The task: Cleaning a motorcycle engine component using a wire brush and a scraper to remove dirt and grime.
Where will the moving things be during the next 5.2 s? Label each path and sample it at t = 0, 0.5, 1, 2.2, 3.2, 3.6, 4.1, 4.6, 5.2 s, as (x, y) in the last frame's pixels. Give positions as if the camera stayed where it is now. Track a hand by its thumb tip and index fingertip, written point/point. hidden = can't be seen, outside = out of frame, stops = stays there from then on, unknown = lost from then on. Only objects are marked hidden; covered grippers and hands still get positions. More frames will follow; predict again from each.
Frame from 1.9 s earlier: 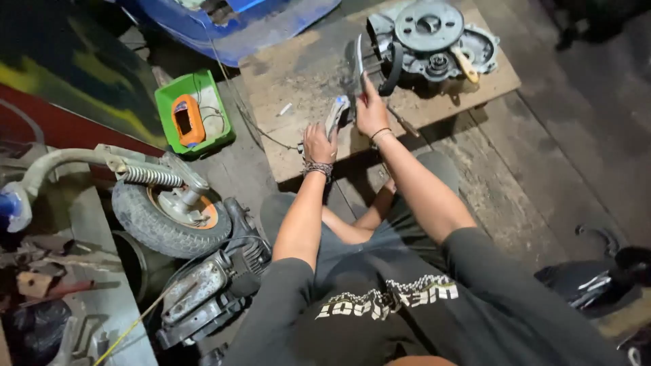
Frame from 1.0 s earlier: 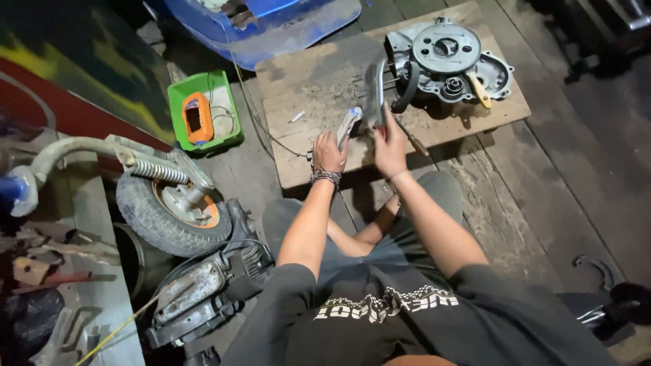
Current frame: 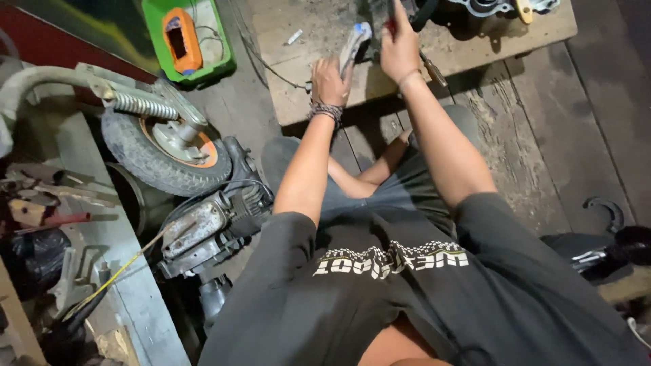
wire brush with red handle: (388, 10) (380, 6) (403, 32) (397, 48) (396, 54) (381, 52) (386, 48) (367, 61) (364, 58)
grey metal engine bracket: (352, 44) (349, 49) (363, 66) (337, 67) (337, 73) (342, 65) (339, 67) stops
left hand: (350, 62)/(340, 61) (349, 67)/(339, 61) (359, 81)/(350, 69) (348, 86)/(295, 53) (338, 96)/(299, 56) (342, 82)/(307, 37) (337, 92)/(298, 49) (335, 93)/(301, 46) (338, 91)/(307, 50)
right hand: (387, 30)/outside (379, 49)/(385, 13) (405, 73)/(410, 33) (382, 52)/(387, 43) (413, 81)/(417, 71) (394, 72)/(402, 74) (406, 63)/(413, 66) (394, 76)/(400, 74) (375, 82)/(379, 88)

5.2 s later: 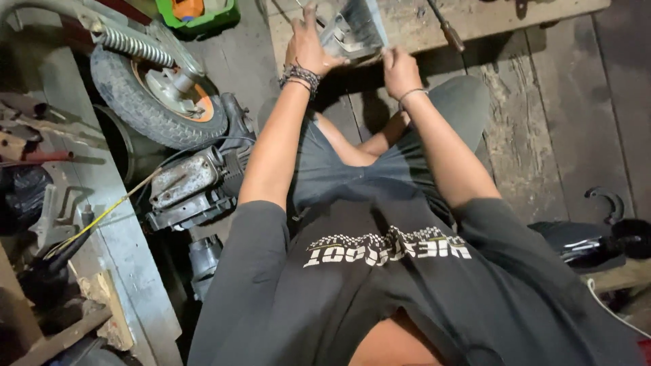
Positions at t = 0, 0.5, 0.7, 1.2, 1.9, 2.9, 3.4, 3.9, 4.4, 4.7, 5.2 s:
wire brush with red handle: (376, 22) (380, 6) (371, 11) (361, 13) outside (384, 23) (392, 23) (399, 15) (389, 19) (377, 24) (375, 10)
left hand: (344, 58)/(314, 5) (342, 66)/(309, 13) (345, 67)/(305, 17) (339, 66)/(300, 21) (348, 65)/(307, 14) (345, 64)/(307, 14) (344, 68)/(305, 20) (344, 68)/(308, 19) (345, 69)/(310, 21) (343, 69)/(307, 22) (345, 69)/(307, 27)
right hand: (385, 51)/(389, 59) (384, 45)/(391, 49) (380, 48)/(388, 54) (375, 47)/(385, 49) (382, 41)/(390, 46) (386, 53)/(389, 57) (388, 37)/(395, 43) (403, 49)/(409, 41) (393, 56)/(399, 56) (390, 61)/(395, 57) (379, 49)/(386, 48)

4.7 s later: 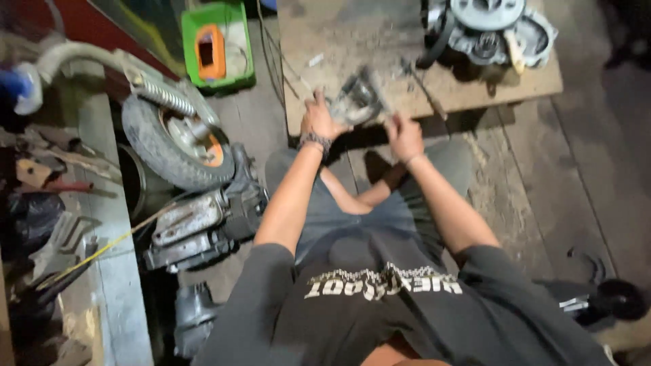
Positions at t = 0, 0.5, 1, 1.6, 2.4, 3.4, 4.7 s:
wire brush with red handle: (377, 94) (376, 83) (384, 81) (376, 86) (381, 93) (395, 94) (366, 93)
left hand: (348, 128)/(319, 89) (349, 128)/(319, 92) (349, 126)/(317, 89) (350, 125)/(318, 89) (354, 130)/(321, 94) (349, 132)/(329, 97) (350, 132)/(320, 100)
right hand: (388, 124)/(393, 121) (379, 114)/(384, 113) (385, 109)/(389, 114) (374, 118)/(380, 118) (382, 121)/(388, 116) (392, 122)/(399, 113) (373, 123)/(379, 117)

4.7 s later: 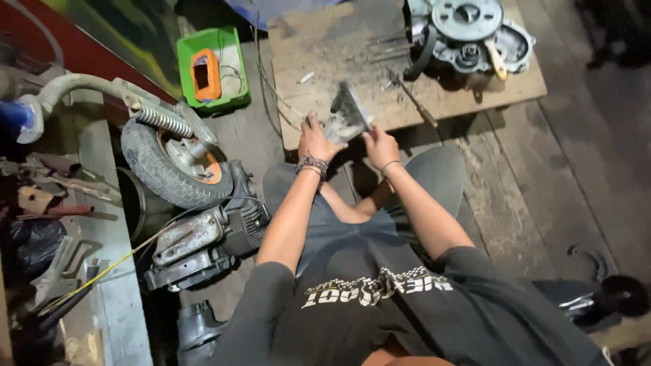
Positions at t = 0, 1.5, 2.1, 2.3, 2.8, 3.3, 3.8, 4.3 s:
wire brush with red handle: (356, 108) (402, 97) (373, 113) (389, 110) (371, 111) (365, 110) (379, 111) (393, 104)
right hand: (364, 135)/(370, 130) (398, 124)/(402, 126) (378, 138)/(382, 132) (386, 125)/(389, 123) (383, 132)/(387, 129) (380, 138)/(385, 134) (389, 131)/(382, 130) (399, 105)/(395, 100)

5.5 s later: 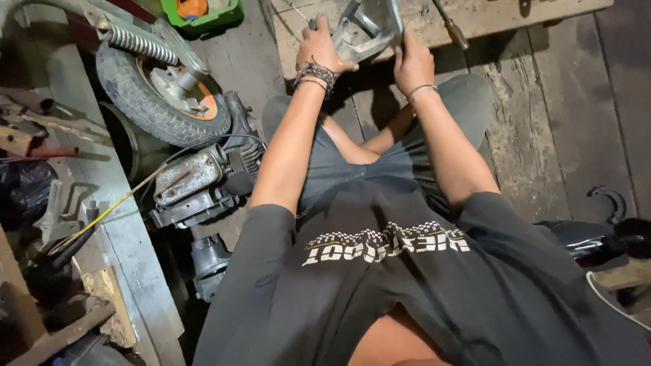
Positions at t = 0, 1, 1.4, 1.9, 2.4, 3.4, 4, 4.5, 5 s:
wire brush with red handle: (396, 18) outside (380, 7) outside (406, 6) (393, 5) (395, 10) (398, 16) (395, 19)
grey metal engine bracket: (359, 36) (359, 23) (351, 25) (353, 25) (358, 33) stops
left hand: (352, 66)/(319, 12) (342, 33)/outside (338, 42)/(318, 3) (342, 48)/(318, 9) (350, 62)/(320, 6) (354, 61)/(324, 1) (347, 49)/(324, 7) (352, 57)/(322, 14) (356, 60)/(322, 9)
right hand: (400, 48)/(400, 35) (388, 35)/(401, 9) (381, 50)/(388, 39) (383, 38)/(392, 20) (400, 42)/(407, 25) (388, 54)/(394, 42) (384, 53)/(393, 40) (389, 51)/(405, 30) (394, 50)/(408, 17)

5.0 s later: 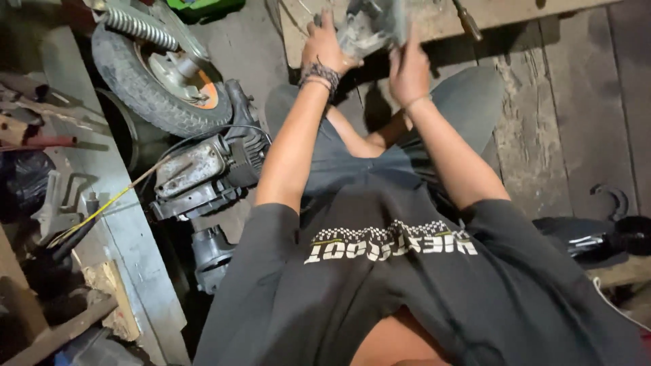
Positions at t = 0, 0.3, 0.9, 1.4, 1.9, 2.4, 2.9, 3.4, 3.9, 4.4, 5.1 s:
wire brush with red handle: (398, 20) (417, 13) (398, 17) (411, 15) (399, 17) (393, 7) (387, 6) outside outside (395, 10) (377, 28)
left hand: (357, 60)/(324, 8) (354, 59)/(323, 12) (357, 52)/(330, 2) (358, 47)/outside (355, 45)/(331, 1) (355, 48)/outside (355, 50)/outside (353, 52)/outside (350, 47)/outside (355, 58)/(333, 8) (353, 62)/(319, 18)
right hand: (395, 52)/(411, 19) (406, 35)/(432, 1) (392, 43)/(414, 7) (406, 37)/(432, 6) (400, 47)/(405, 16) (399, 44)/(403, 28) (394, 54)/(397, 34) (396, 45)/(396, 38) (398, 40)/(400, 25) (401, 58)/(405, 41) (387, 65)/(391, 36)

